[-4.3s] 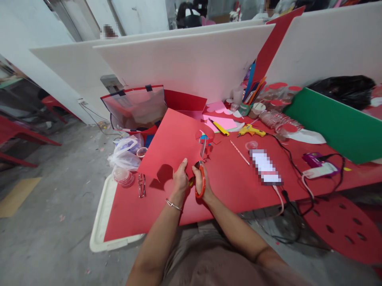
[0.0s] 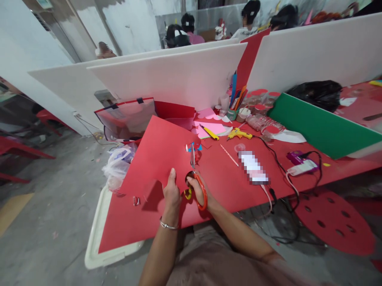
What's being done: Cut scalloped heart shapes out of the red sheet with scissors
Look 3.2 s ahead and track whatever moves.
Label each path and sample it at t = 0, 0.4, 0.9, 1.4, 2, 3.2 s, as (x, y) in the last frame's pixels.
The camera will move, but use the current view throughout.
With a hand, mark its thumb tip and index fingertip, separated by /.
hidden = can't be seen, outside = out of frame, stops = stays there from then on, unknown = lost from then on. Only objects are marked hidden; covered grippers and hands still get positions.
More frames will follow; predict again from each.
left hand: (172, 170)/(175, 168) (171, 170)/(173, 169) (172, 171)/(174, 170) (171, 172)/(173, 170) (170, 173)/(170, 170) (167, 174)/(168, 172)

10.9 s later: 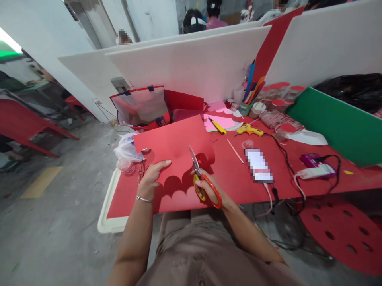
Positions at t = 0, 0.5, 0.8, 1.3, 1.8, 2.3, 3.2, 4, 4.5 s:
scissors with red and yellow handles: hidden (201, 173) (197, 171) (194, 172) (193, 173) (191, 173) (192, 175) stops
red sheet with scalloped edge: (176, 151) (179, 150) (184, 145) (181, 147) stops
left hand: (169, 174)/(169, 163) (163, 161)/(168, 160) (183, 169)/(175, 165) (183, 155)/(178, 169) (181, 155)/(176, 169) (178, 156)/(174, 169) (176, 156)/(170, 167) (176, 156)/(171, 164) (176, 156)/(171, 163)

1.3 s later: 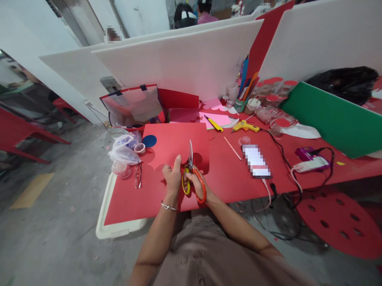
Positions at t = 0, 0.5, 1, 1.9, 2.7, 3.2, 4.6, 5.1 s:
left hand: (180, 155)/(176, 170) (178, 156)/(174, 170) (175, 157)/(172, 171) (173, 157)/(168, 169) (173, 157)/(168, 166) (173, 157)/(169, 164) (174, 159)/(168, 166) (173, 158)/(167, 163)
right hand: (185, 173)/(187, 173) (184, 174)/(184, 171) (184, 174)/(183, 172) (185, 177)/(182, 173) (185, 178)/(181, 172) (186, 178)/(182, 174) (187, 181)/(184, 177) (187, 182)/(183, 176)

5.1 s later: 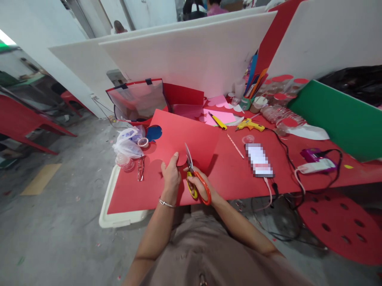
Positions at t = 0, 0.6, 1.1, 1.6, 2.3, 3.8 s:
scissors with red and yellow handles: (194, 175) (193, 174) (193, 176) (194, 176) (195, 178) (204, 146)
left hand: (176, 153)/(169, 157) (176, 154)/(164, 156) (175, 154)/(164, 156) (178, 153)/(170, 156) (179, 153)/(173, 156) (182, 145)/(179, 149)
right hand: (189, 177)/(185, 171) (188, 176)/(184, 172) (189, 177)/(184, 173) (189, 178)/(184, 173) (190, 179)/(185, 174) (199, 149)/(201, 141)

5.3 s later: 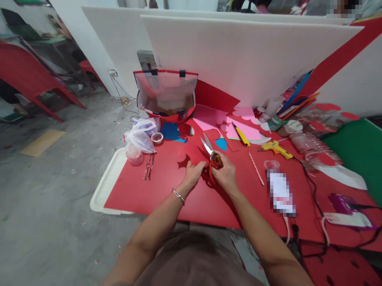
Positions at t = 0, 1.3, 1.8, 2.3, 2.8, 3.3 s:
scissors with red and yellow handles: (213, 160) (219, 196) (216, 192) (214, 186) stops
right hand: (210, 164)/(212, 152) (220, 189)/(208, 190) (217, 184)/(206, 185) (215, 181)/(205, 178) stops

